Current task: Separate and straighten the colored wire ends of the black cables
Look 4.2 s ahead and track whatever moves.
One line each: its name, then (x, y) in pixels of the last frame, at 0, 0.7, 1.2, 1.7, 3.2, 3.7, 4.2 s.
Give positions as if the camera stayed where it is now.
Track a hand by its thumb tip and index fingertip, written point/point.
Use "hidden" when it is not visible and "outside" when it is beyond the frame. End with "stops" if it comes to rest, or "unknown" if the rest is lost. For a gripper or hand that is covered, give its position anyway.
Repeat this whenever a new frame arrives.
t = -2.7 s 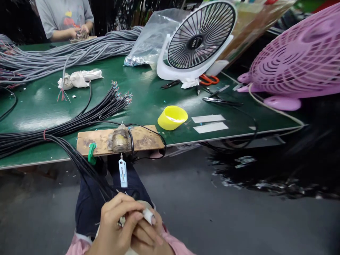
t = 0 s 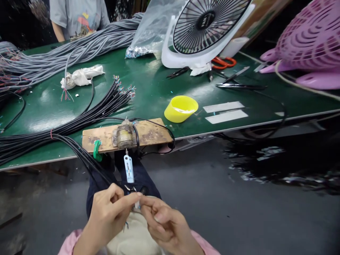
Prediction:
piece of white tape: (138, 205) (125, 205) (128, 210) (131, 215) (224, 164) (255, 119) (254, 121)
left hand: (126, 196)/(138, 195) (122, 189)/(124, 193) (128, 206)/(143, 211) (133, 211)/(151, 220) unknown
right hand: (156, 220)/(138, 202) (134, 205)/(121, 209) (141, 207)/(127, 215) (152, 218)/(137, 190) (231, 156)/(227, 162) (254, 111)/(262, 107) (223, 151)/(216, 156)

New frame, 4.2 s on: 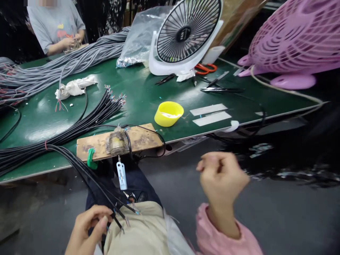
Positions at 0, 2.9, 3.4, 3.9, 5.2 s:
bunch of black cables: (88, 177) hidden (73, 175) (77, 176) (77, 174)

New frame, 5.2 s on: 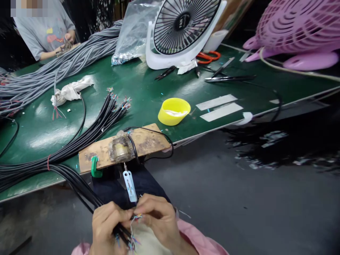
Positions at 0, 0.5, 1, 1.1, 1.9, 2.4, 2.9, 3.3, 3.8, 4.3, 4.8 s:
left hand: (128, 214)/(131, 220) (120, 208)/(122, 210) (123, 205)/(125, 209) (124, 208)/(131, 209) (128, 209)/(125, 221) (124, 209)/(125, 214) (123, 208)/(126, 211) (124, 207)/(127, 211) (123, 205)/(127, 206) stops
right hand: (138, 219)/(134, 217) (134, 205)/(128, 206) (133, 200)/(130, 205) (136, 203)/(132, 208) (138, 205)/(130, 210) (139, 198)/(135, 205) (136, 207)/(133, 209) (136, 202)/(133, 204) (139, 209)/(132, 198) (136, 201)/(132, 199) (133, 214)/(130, 213)

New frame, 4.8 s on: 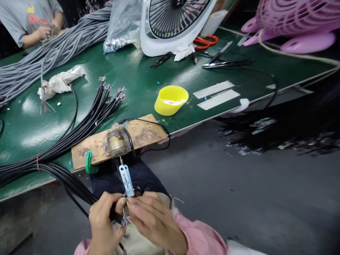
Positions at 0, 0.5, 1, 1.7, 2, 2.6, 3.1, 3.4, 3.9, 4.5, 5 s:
left hand: (119, 199)/(123, 202) (121, 198)/(125, 197) (120, 202)/(124, 203) (124, 199)/(125, 204) (125, 198)/(125, 204) (124, 197)/(125, 204) (124, 197)/(124, 200) (124, 197)/(125, 200) (117, 196)/(120, 196) (123, 218)/(128, 207) (123, 229)/(121, 229)
right hand: (130, 209)/(126, 209) (133, 196)/(128, 197) (131, 193)/(127, 198) (132, 194)/(126, 198) (133, 194)/(127, 197) (133, 193)/(130, 199) (130, 194)/(125, 193) (128, 192)/(127, 197) (125, 191)/(123, 191) (127, 213)/(127, 214) (134, 205)/(127, 206)

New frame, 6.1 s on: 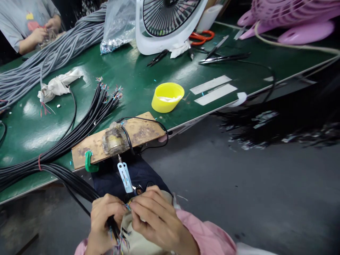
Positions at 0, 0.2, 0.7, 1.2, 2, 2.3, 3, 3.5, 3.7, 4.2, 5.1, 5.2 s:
left hand: (120, 208)/(124, 214) (119, 209)/(121, 213) (123, 204)/(122, 206) (124, 219)/(128, 210) (121, 232)/(119, 231) (118, 219)/(119, 223) (128, 213)/(125, 215) (129, 209)/(124, 214) (126, 207)/(125, 210) (122, 203)/(124, 209) (119, 201)/(123, 204) (118, 200)/(124, 202)
right hand: (133, 206)/(127, 205) (133, 203)/(128, 210) (127, 203)/(121, 203) (126, 207)/(125, 213) (128, 218)/(124, 216) (130, 212)/(128, 214) (138, 206)/(128, 200) (135, 203)/(130, 208) (135, 203)/(129, 207) (138, 197)/(130, 199) (136, 198)/(134, 197) (135, 198)/(133, 197)

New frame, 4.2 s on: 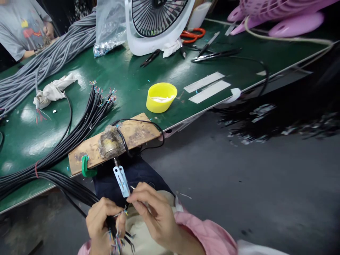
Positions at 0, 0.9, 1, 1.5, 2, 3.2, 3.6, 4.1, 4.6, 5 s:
left hand: (120, 208)/(122, 214) (116, 207)/(121, 209) (116, 206)/(122, 207) (119, 202)/(124, 203) (121, 200)/(126, 207) (121, 202)/(127, 208) (125, 209)/(127, 216) (120, 209)/(122, 217) (124, 204)/(124, 214) (118, 203)/(121, 210)
right hand: (135, 201)/(127, 204) (134, 202)/(131, 202) (133, 203)/(130, 202) (134, 199)/(132, 206) (138, 199)/(136, 202) (134, 201)/(130, 203) (134, 210)/(135, 210) (135, 209)/(124, 203) (133, 200)/(128, 205) (130, 193)/(129, 201)

